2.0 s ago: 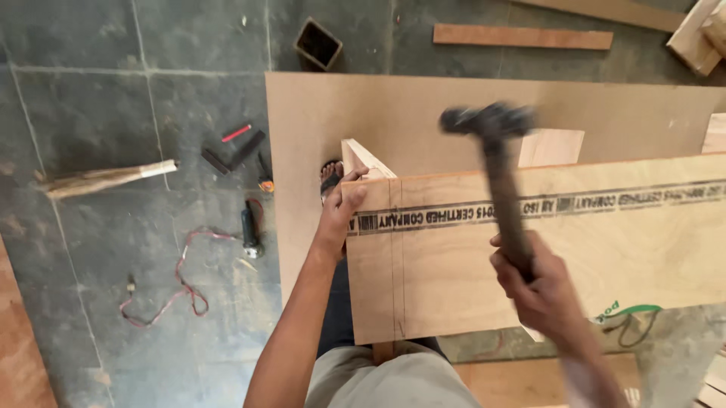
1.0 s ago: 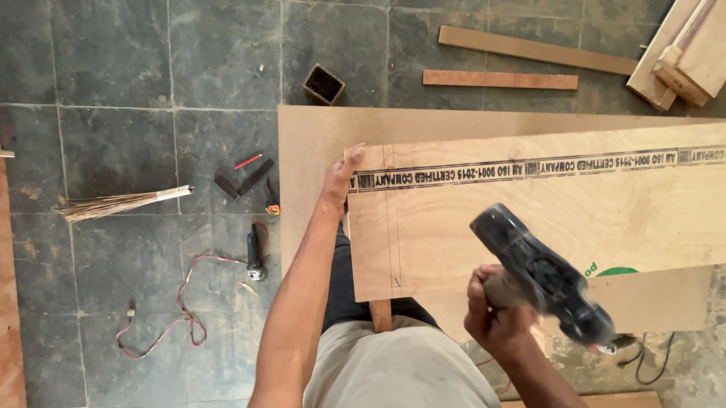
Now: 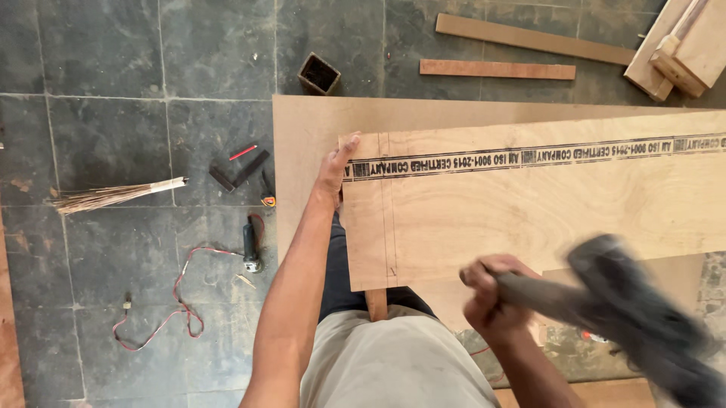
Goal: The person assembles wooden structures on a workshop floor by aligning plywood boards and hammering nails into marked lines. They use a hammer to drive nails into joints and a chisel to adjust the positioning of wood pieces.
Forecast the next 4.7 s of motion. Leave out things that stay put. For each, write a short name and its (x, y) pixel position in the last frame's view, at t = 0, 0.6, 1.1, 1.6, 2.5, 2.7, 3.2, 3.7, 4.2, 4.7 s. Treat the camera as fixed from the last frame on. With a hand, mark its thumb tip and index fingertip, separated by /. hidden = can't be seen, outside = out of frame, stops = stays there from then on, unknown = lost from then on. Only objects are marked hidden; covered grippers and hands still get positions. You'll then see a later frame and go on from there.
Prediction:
ball-peen hammer: (584, 308) (422, 194) (421, 188) (439, 177) (485, 207) (418, 190) (417, 184) (455, 261) (449, 329) (442, 345)
long plywood board with printed stripe: (539, 196) (542, 197) (542, 195) (532, 200) (532, 199) (530, 197) (525, 198) (520, 229) (509, 291) (474, 306)
left hand: (354, 139)/(363, 137) (355, 142)/(363, 136) (352, 141)/(361, 139) (355, 141)/(362, 137) (355, 141)/(362, 139) (354, 139)/(365, 139) (351, 139)/(363, 139) (355, 230)/(360, 217) (359, 267)/(360, 263) (358, 269)/(353, 259)
right hand: (472, 260)/(470, 266) (442, 243)/(451, 238) (444, 241)/(453, 236) (447, 237)/(459, 228) (447, 246)/(459, 238) (430, 233)/(442, 225) (431, 229)/(446, 225) (446, 288)/(444, 292) (434, 359)/(438, 356) (438, 381)/(452, 365)

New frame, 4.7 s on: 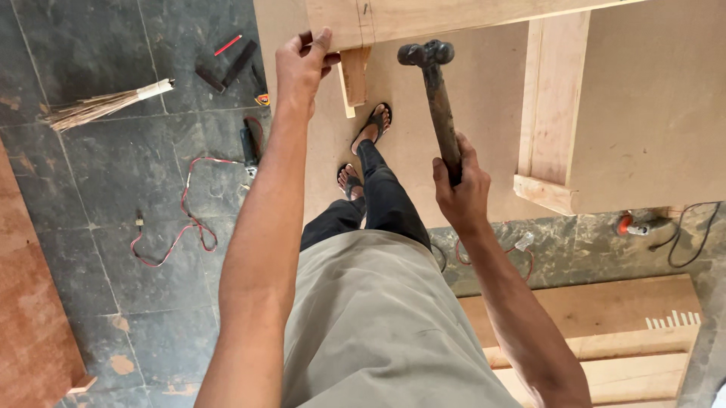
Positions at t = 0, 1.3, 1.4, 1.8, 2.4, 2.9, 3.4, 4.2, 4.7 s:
ball-peen hammer: (440, 113) (338, 141) (339, 143) (346, 150) (350, 154) (321, 122) (323, 124) (423, 91) (432, 25)
long plywood board with printed stripe: (476, 14) (477, 14) (479, 12) (499, 6) outside outside outside outside outside
left hand: (328, 30)/(326, 35) (328, 27)/(318, 21) (328, 28)/(318, 21) (330, 29)/(327, 25) (332, 31)/(333, 37) (331, 33)/(332, 38) (332, 33)/(333, 39) (332, 28)/(326, 27) (331, 34)/(320, 20)
right hand: (438, 160)/(455, 139) (358, 182)/(370, 163) (359, 184)/(372, 164) (376, 192)/(387, 174) (372, 193)/(386, 171) (312, 148)/(328, 132) (315, 145)/(329, 129) (438, 146)/(450, 131) (444, 89)/(466, 76)

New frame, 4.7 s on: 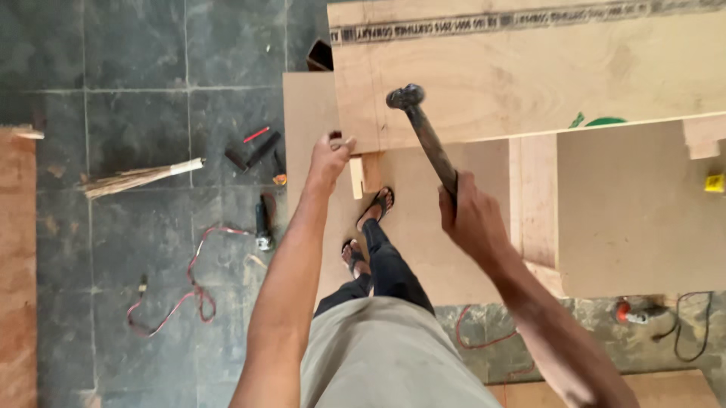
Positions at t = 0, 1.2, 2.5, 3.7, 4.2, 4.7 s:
ball-peen hammer: (430, 144) (416, 153) (412, 157) (412, 152) (404, 158) (409, 161)
long plywood board with printed stripe: (528, 68) (534, 64) (535, 84) stops
left hand: (351, 139)/(343, 129) (355, 142)/(344, 136) (353, 175)/(352, 147) (348, 191)/(348, 187) (350, 192)/(350, 186) (377, 148)/(366, 115)
right hand: (440, 186)/(455, 178) (425, 189)/(439, 183) (422, 191)/(435, 182) (414, 193)/(429, 186) (410, 193)/(424, 187) (407, 191)/(419, 182)

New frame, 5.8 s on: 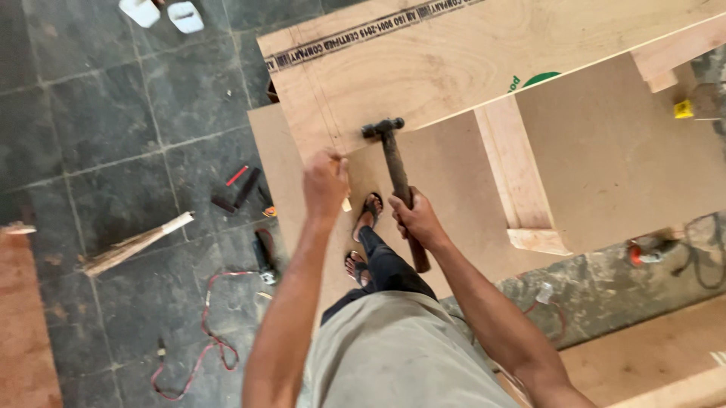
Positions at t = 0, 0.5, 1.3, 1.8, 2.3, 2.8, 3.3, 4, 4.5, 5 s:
ball-peen hammer: (396, 176) (486, 188) (674, 328) outside outside outside outside outside outside outside
long plywood board with printed stripe: (476, 54) (476, 54) (476, 54) (476, 54) (476, 54) (476, 54) (476, 54) outside outside outside
plywood support panel with batten: (675, 54) (675, 54) (675, 54) (675, 54) (675, 54) (675, 54) (675, 54) (721, 27) outside outside
left hand: (347, 161)/(337, 155) (408, 188)/(404, 197) (529, 222)/(522, 224) (588, 212)/(579, 223) outside outside outside outside outside outside
right hand: (391, 198)/(395, 197) (474, 215)/(475, 219) (660, 323)/(651, 331) outside outside outside outside outside outside outside

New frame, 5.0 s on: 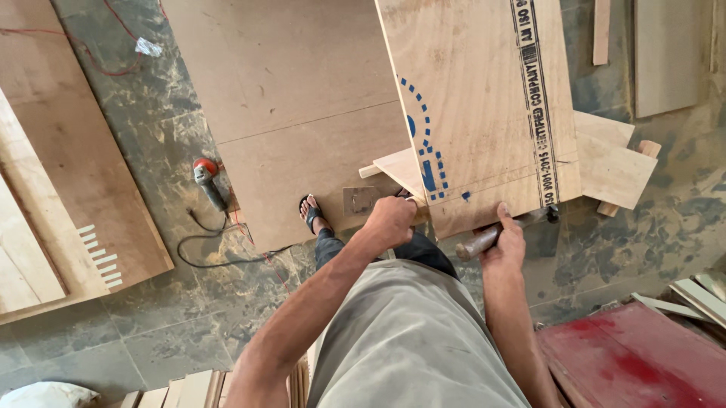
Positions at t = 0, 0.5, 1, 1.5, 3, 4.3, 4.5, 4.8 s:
ball-peen hammer: (505, 230) (489, 237) (532, 240) (585, 194) (565, 80) (595, 86) (597, 105) (599, 111)
long plywood board with printed stripe: (482, 102) (477, 100) (474, 115) (464, 163) (560, 87) (562, 103) stops
plywood support panel with batten: (399, 172) (398, 178) (375, 219) hidden (625, 159) stops
left hand: (405, 229)/(404, 221) (408, 228)/(405, 206) (450, 226)/(421, 203) (433, 210)/(415, 210) (553, 157)/(552, 183) (550, 166)/(555, 187) (553, 164)/(553, 187) (555, 162)/(557, 186)
right hand: (503, 205)/(500, 201) (512, 202)/(498, 198) (557, 203)/(524, 200) (577, 192)/(566, 194) (573, 82)/(568, 87) (600, 89)/(598, 95) (603, 107)/(602, 110) (604, 115)/(601, 119)

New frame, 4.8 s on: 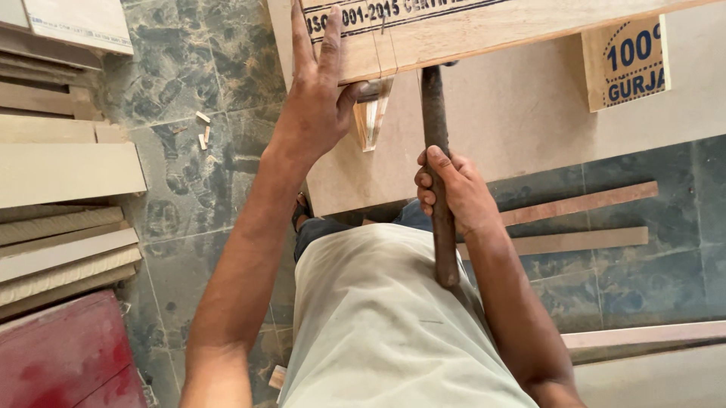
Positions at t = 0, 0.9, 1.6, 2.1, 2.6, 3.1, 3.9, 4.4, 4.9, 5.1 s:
ball-peen hammer: (437, 147) (423, 151) (446, 152) (448, 164) (446, 168) (447, 168) (463, 189) (439, 152) (452, 153) (462, 170)
long plywood board with printed stripe: (465, 27) (464, 31) (474, 27) (468, 33) (463, 37) (466, 36) (499, 10) (483, 26) (494, 21) (502, 10)
left hand: (365, 82)/(333, 15) (361, 81)/(331, 14) (390, 81)/(333, 12) (372, 86)/(335, 13) (380, 92)/(327, 18) (377, 90)/(329, 16) (392, 83)/(323, 8) (388, 81)/(323, 11) (389, 80)/(322, 7) (395, 80)/(322, 7)
right hand: (433, 148)/(423, 164) (418, 143)/(411, 160) (440, 154)/(434, 170) (441, 177)/(443, 190) (438, 181)/(443, 196) (438, 179)/(445, 195) (457, 203)/(456, 211) (432, 156)/(424, 166) (442, 164)/(437, 175) (454, 189)/(454, 198)

